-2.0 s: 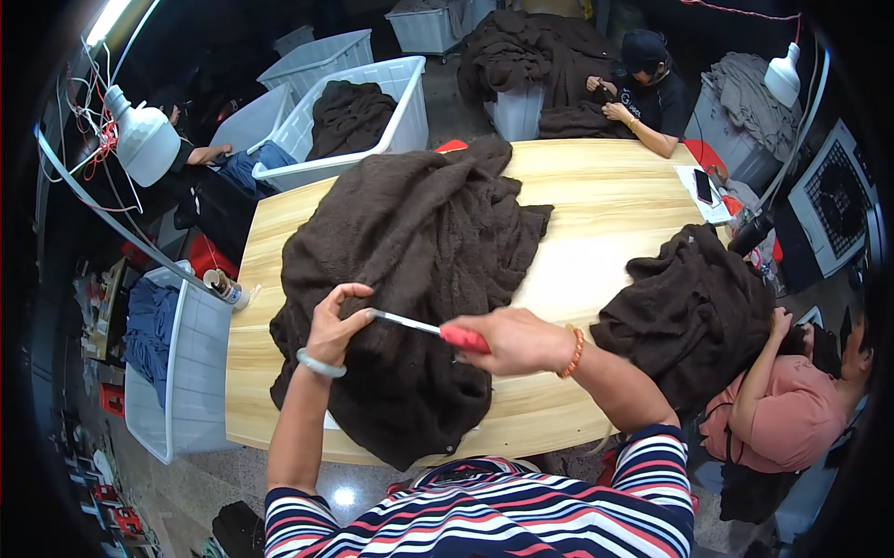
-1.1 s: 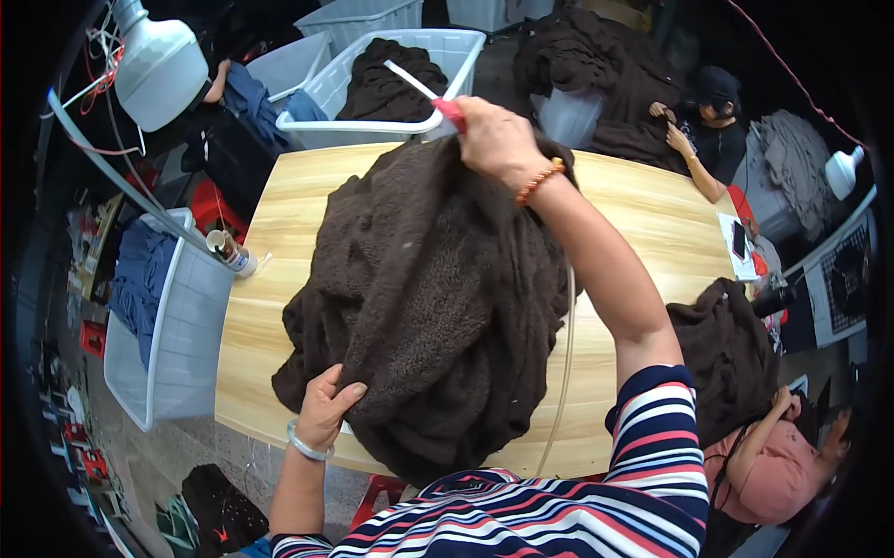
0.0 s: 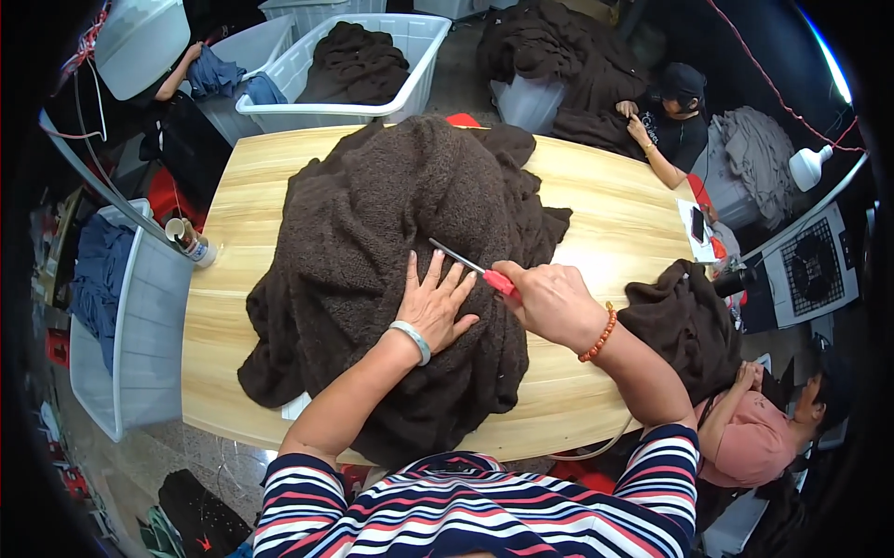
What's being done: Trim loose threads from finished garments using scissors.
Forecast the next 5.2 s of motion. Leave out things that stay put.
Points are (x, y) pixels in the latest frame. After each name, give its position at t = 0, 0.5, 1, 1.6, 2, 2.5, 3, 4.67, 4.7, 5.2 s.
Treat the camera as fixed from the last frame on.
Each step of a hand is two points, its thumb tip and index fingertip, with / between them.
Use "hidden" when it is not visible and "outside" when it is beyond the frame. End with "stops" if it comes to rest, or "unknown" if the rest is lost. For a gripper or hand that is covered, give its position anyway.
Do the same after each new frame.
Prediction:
red-handled tool with a long metal tip: (489, 276) (462, 270) (476, 408) (566, 205) (600, 237) (511, 384) (358, 387) (520, 316) (508, 312) (564, 336)
dark brown buttoned knit cardigan: (405, 265) (405, 265) (405, 265) (407, 298) (406, 298) (398, 292) (403, 279) (407, 266) (406, 266) (399, 263)
left hand: (475, 317)/(473, 272) (468, 323)/(466, 279) (423, 400)/(410, 357) (425, 411)/(416, 388) (257, 409)/(257, 407) (340, 394)/(345, 392) (331, 402)/(323, 384) (491, 328)/(498, 293) stops
right hand: (504, 299)/(501, 273) (480, 290)/(491, 282) (499, 414)/(487, 393) (541, 259)/(536, 211) (592, 286)/(580, 240) (505, 423)/(494, 367) (389, 407)/(369, 376) (525, 336)/(529, 322) (515, 333)/(520, 319) (561, 351)/(565, 336)

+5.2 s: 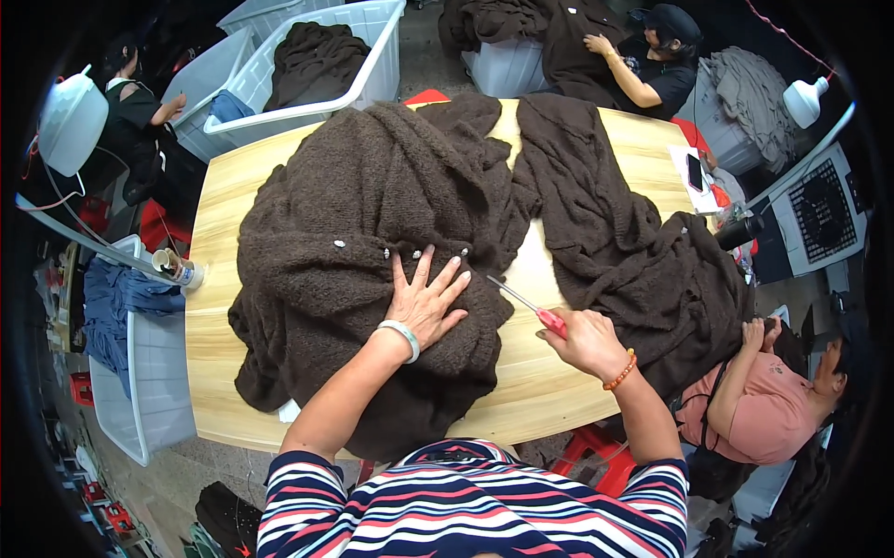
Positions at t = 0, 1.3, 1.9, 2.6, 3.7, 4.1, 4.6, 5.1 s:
red-handled tool with a long metal tip: (542, 314) (495, 310) (461, 323) (548, 358) (621, 345) (561, 343) (552, 331) (532, 332)
dark brown buttoned knit cardigan: (374, 254) (374, 254) (383, 247) (428, 248) (406, 268) (391, 281) (389, 284) (387, 276)
left hand: (464, 313)/(467, 274) (423, 264)/(416, 236) (374, 259)/(370, 227) (417, 206)/(433, 196) (476, 361)/(488, 317) (440, 356)/(415, 308) (359, 331)/(347, 316) (437, 349)/(430, 306)
right hand: (539, 331)/(543, 314) (493, 336)/(496, 312) (470, 346)/(472, 324) (545, 376)/(548, 361) (618, 356)/(620, 351) (557, 360)/(559, 337) (544, 350)/(547, 329) (529, 351)/(532, 328)

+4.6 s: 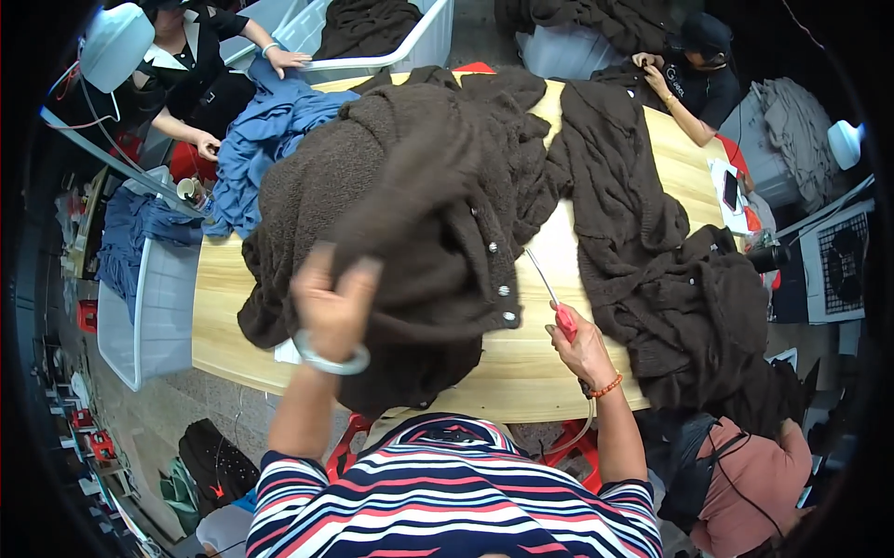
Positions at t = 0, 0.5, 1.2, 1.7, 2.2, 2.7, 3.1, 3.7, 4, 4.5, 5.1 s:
red-handled tool with a long metal tip: (560, 310) (540, 306) (523, 276) (527, 290) (518, 278) (508, 356) (514, 362) (515, 370) (516, 362) (457, 295) (447, 277)
left hand: (360, 266)/(351, 250) (438, 300)/(436, 251) (466, 211)/(465, 205) (455, 234)/(454, 232) (451, 235)/(459, 224) (443, 286)/(436, 249) (427, 311)/(421, 289) (434, 308)/(436, 303) (388, 165)/(381, 129) (384, 202)/(389, 195) (379, 212)/(385, 206)
right hand: (550, 328)/(556, 307) (534, 325)/(541, 302) (524, 302)/(529, 280) (526, 316)/(530, 300) (524, 304)/(528, 291) (510, 382)/(511, 362) (515, 383)/(518, 360) (514, 391)/(516, 373) (517, 378)/(519, 360) (470, 318)/(472, 294) (464, 296)/(474, 286)

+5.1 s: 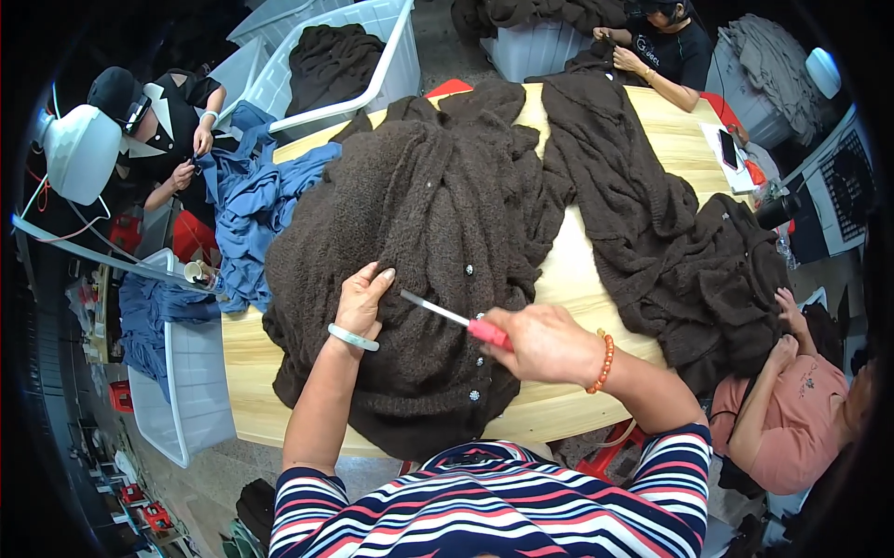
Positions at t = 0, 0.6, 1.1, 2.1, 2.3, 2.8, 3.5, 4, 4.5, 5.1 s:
red-handled tool with a long metal tip: (472, 326) (504, 287) (518, 248) (485, 319) (497, 320) (537, 360) (513, 403) hidden hidden (678, 342)
dark brown buttoned knit cardigan: (402, 279) (414, 264) (418, 259) (416, 266) (414, 274) (403, 287) (406, 291) (565, 350) (766, 309) (701, 319)
dark brown buttoned knit cardigan: hidden hidden hidden hidden hidden hidden hidden hidden (460, 300) (435, 313)
left hand: (391, 270)/(396, 261) (422, 218)/(395, 187) (440, 193)/(429, 186) (425, 226)/(423, 220) (415, 259)/(417, 252) (315, 289)/(312, 283) (308, 321)/(292, 308) outside/(585, 536) (711, 420)/(750, 380) (512, 387)/(527, 359)
right hand: (492, 342)/(500, 329) (512, 311)/(513, 295) (527, 271)/(532, 263) (503, 335)/(509, 322) (507, 348)/(514, 335) (542, 385)/(542, 364) (525, 424)/(518, 404) (514, 391)/(513, 368) (757, 318)/(754, 323) (668, 355)/(680, 333)

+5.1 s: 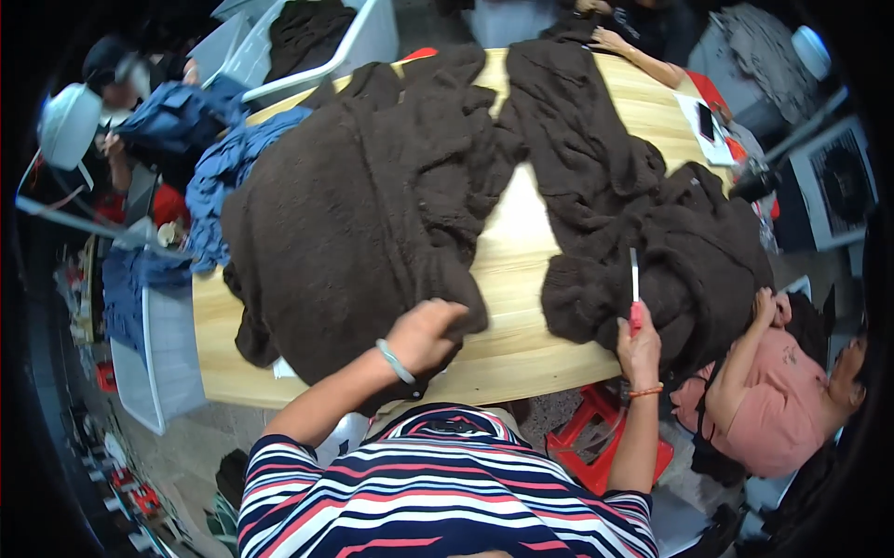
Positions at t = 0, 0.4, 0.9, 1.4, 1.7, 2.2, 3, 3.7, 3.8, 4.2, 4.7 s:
red-handled tool with a long metal tip: (637, 307) (562, 299) (477, 259) (570, 214) (516, 114) (498, 245) (427, 400) (412, 349) (409, 362) (418, 383) (428, 401)
dark brown buttoned knit cardigan: (349, 244) (333, 257) (346, 269) (362, 280) (331, 275) (317, 270) (338, 265) (327, 289) (330, 287) (343, 277) (341, 277)
left hand: (450, 338)/(465, 309) (418, 375)/(419, 337) (436, 372)/(443, 347) (309, 382)/(307, 360) (250, 399)/(259, 367) (349, 352)/(334, 332) (369, 376)/(361, 351) (340, 306)/(336, 302) (341, 309)/(337, 305) (354, 344)/(351, 338) (360, 377)/(365, 374)
right hand: (625, 320)/(640, 298) (555, 319)/(558, 291) (468, 289)/(480, 247) (559, 241)/(556, 217) (509, 161)/(495, 131) (494, 268)/(497, 240) (447, 409)/(450, 396) (426, 366)/(428, 347) (424, 373)/(429, 354) (432, 394)/(438, 378) (440, 411)/(442, 393)

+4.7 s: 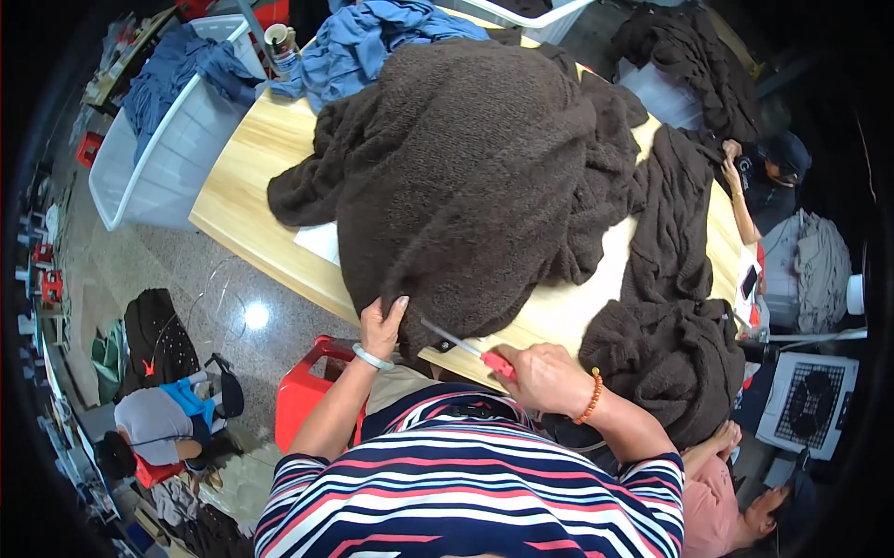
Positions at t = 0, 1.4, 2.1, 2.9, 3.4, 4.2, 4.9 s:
red-handled tool with a long metal tip: (486, 359) (460, 329) (581, 370) (542, 358) (540, 334) (571, 189) (566, 266)
dark brown buttoned knit cardigan: (468, 195) (431, 188) (444, 215) (527, 142) (528, 171) (516, 168) (500, 175)
left hand: (401, 298)/(405, 298) (415, 343)/(434, 321) (239, 287)/(257, 252) (569, 143)/(558, 101) (530, 212)/(521, 174) (514, 182)/(512, 140) (523, 226)/(534, 201)
right hand: (498, 374)/(502, 358) (460, 353)/(451, 334) (554, 399)/(550, 381) (532, 378)/(530, 356) (534, 350)/(538, 332) (567, 199)/(577, 210) (568, 283)/(574, 287)

